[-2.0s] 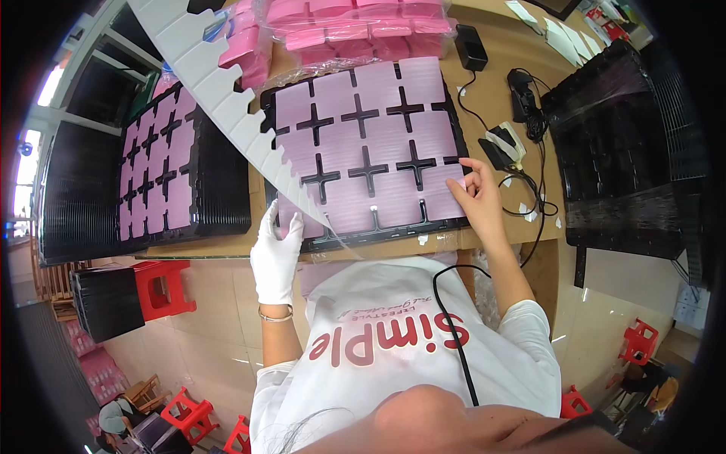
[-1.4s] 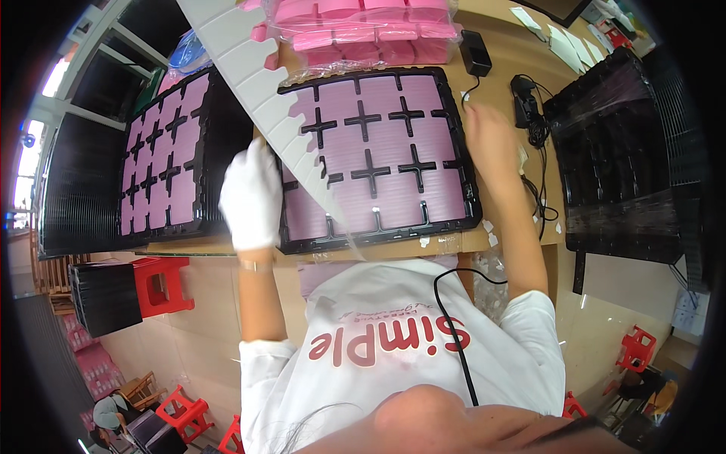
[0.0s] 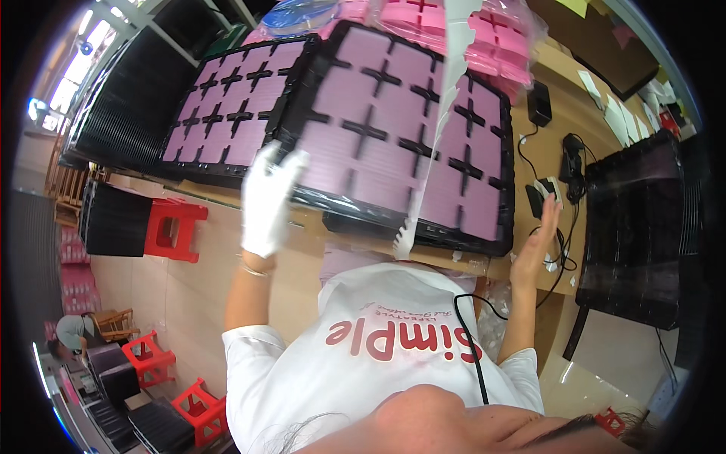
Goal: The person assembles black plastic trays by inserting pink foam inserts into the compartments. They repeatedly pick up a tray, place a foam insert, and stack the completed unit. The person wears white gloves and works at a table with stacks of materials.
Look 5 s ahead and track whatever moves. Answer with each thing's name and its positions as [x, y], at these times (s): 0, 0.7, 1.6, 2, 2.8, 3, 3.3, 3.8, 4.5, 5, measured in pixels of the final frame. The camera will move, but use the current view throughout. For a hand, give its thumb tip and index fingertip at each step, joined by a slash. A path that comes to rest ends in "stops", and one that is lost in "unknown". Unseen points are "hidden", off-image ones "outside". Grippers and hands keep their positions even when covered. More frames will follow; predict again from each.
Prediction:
black plastic tray: [397, 138] [234, 106] stops
pink foam insert: [397, 134] [230, 102] stops
long strip of white adhesive tabs: [446, 108] [446, 108] [405, 121] [316, 125] [299, 130] [287, 121] [289, 117] [296, 114] [278, 130] [274, 148]
left hand: [301, 160]/[290, 147] [182, 129]/[164, 122] [403, 246]/[400, 217] [273, 196]/[289, 174] [315, 177]/[323, 175] [316, 176]/[321, 175] [330, 177]/[334, 175] [335, 182]/[340, 178] [320, 184]/[325, 181] [297, 202]/[300, 198]
right hand: [536, 234]/[549, 198] [505, 216]/[517, 183] [424, 202]/[416, 188] [375, 240]/[363, 238] [373, 238]/[374, 229] [378, 232]/[377, 226] [375, 114]/[376, 111] [378, 101]/[382, 97] [368, 221]/[369, 215] [355, 216]/[354, 213]

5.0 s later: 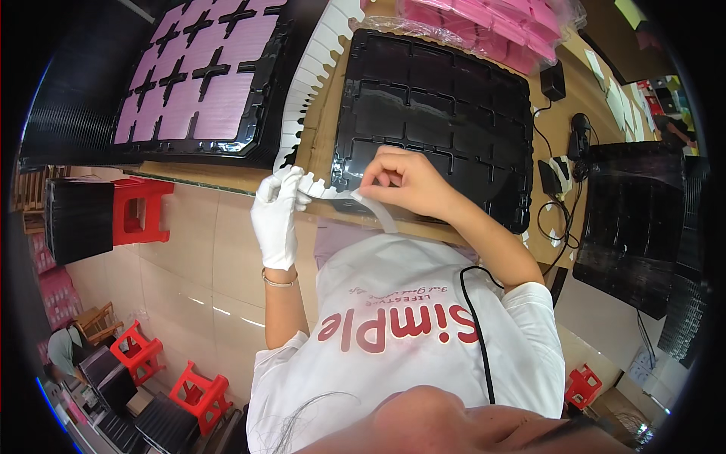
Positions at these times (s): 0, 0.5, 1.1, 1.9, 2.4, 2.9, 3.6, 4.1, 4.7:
long strip of white adhesive tabs: [294, 119] [291, 121] [388, 118] [398, 97] [418, 104] [448, 59] [451, 57] [492, 111] [522, 128]
small white adhesive tab backing: hidden hidden hidden hidden hidden [506, 88] [499, 100] [503, 142] [502, 198]
left hand: [293, 175]/[296, 170] [292, 178]/[299, 177] [315, 168]/[317, 173] [343, 121]/[354, 121] [396, 149]/[387, 146] [373, 143]/[370, 143] [375, 150]/[372, 145] [417, 168]/[413, 166] [427, 172]/[423, 175]
right hand: [370, 193]/[370, 190] [375, 202]/[371, 196] [396, 202]/[379, 188] [390, 184]/[398, 173] [408, 182]/[412, 179] [510, 89]/[512, 90] [504, 95]/[507, 99] [429, 186]/[431, 177] [506, 199]/[512, 198]

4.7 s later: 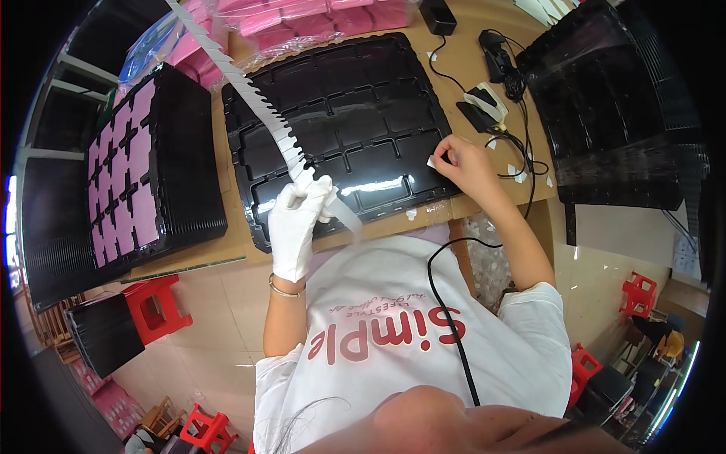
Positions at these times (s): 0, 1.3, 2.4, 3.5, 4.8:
pink foam insert: hidden hidden outside [319, 27] [335, 127]
long strip of white adhesive tabs: [272, 123] [281, 111] [196, 130] stops
left hand: [322, 183]/[323, 187] [346, 254]/[341, 249] [223, 132]/[228, 122] [220, 105]/[247, 98] [264, 220]/[264, 244]
right hand: [436, 161]/[444, 157] [469, 71]/[468, 61] outside [416, 67]/[409, 78] [437, 152]/[449, 157]

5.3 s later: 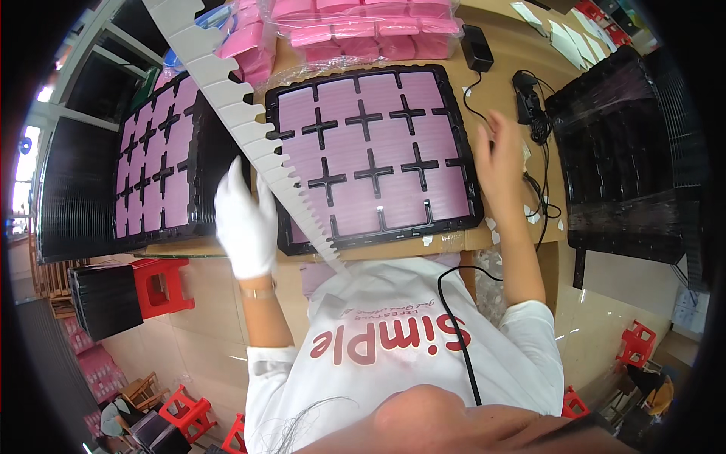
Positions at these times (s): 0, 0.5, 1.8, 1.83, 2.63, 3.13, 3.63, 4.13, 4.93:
black plastic tray: [369, 153] [369, 153] [173, 126] [158, 125] [154, 165] stops
pink foam insert: [369, 149] [369, 149] [169, 120] [154, 123] [151, 162] stops
long strip of white adhesive tabs: [250, 136] [250, 136] [250, 136] [250, 136] [250, 136] [250, 136] [221, 182] [213, 188] [211, 171]
small white adhesive tab backing: hidden hidden hidden hidden hidden hidden hidden [326, 250] [305, 108]
left hand: [271, 176]/[246, 165] [301, 146]/[293, 121] [109, 210]/[107, 200] [97, 216]/[94, 208] [204, 201]/[198, 172] [203, 205]/[188, 179] [279, 204]/[281, 201] [232, 211]/[235, 208] [254, 217]/[253, 212]
right hand: [474, 129]/[484, 112] [437, 120]/[434, 97] [494, 198]/[498, 148] [489, 197]/[491, 148] [440, 202]/[442, 149] [415, 207]/[411, 162] [343, 256]/[338, 237] [336, 258]/[329, 251] [303, 105]/[306, 101]

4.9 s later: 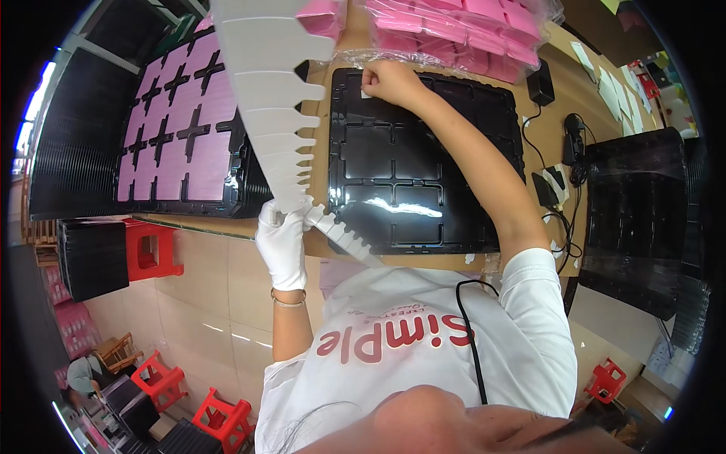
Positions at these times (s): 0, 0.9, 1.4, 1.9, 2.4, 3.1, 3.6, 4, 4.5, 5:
long strip of white adhesive tabs: [276, 142] [295, 150] [293, 153] [284, 157] [280, 152] [294, 129] [303, 108] [301, 108] [357, 124] [349, 113]
small white adhesive tab backing: [366, 93] hidden hidden [358, 224] hidden hidden [488, 104] [484, 129] [494, 175] [500, 223]
left hand: [297, 201]/[296, 194] [300, 193]/[298, 187] [337, 205]/[336, 203] [315, 214]/[315, 217] [313, 207]/[311, 206] [349, 195]/[347, 192] [360, 198]/[357, 194] [362, 198]/[359, 194] [397, 203]/[398, 201] [400, 207]/[398, 208]
right hand: [366, 90]/[369, 85] [377, 236]/[376, 224] [369, 245]/[371, 240] [364, 220]/[370, 213] [369, 229]/[374, 227] [413, 208]/[418, 201] [489, 101]/[496, 102] [489, 125]/[487, 123] [409, 222]/[414, 216] [503, 226]/[510, 226]

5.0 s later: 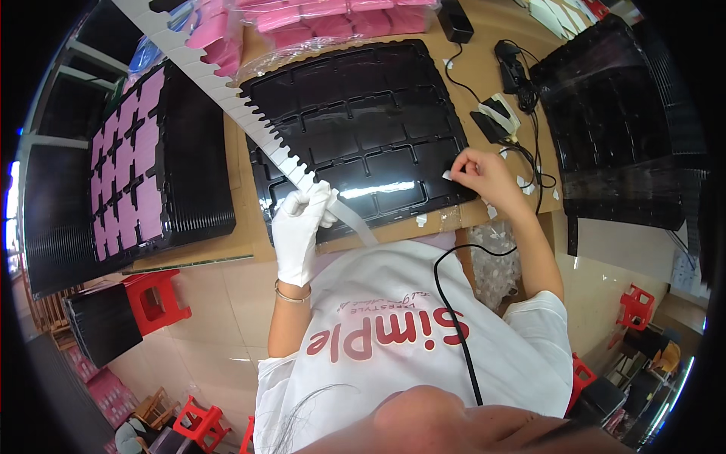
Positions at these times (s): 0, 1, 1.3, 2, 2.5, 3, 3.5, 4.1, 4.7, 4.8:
pink foam insert: hidden hidden hidden outside outside outside outside [331, 24] [351, 127] [354, 130]
long strip of white adhesive tabs: [252, 123] [273, 113] [307, 133] [313, 72] [221, 85] [229, 95] stops
small white adhesive tab backing: [448, 175] [544, 240] hidden hidden hidden hidden hidden hidden hidden hidden
left hand: [323, 191]/[325, 193] [327, 231]/[323, 223] [319, 247]/[316, 240] [338, 268]/[334, 260] [317, 275]/[313, 259] [240, 179]/[261, 191] [211, 43]/[272, 23] [252, 106]/[255, 113] [288, 205]/[277, 229] [292, 207]/[277, 230]
right hand: [452, 177]/[460, 174] [545, 238]/[546, 237] [561, 232]/[564, 227] outside outside outside outside [438, 63]/[436, 61] [443, 164]/[456, 142] [446, 165]/[459, 142]

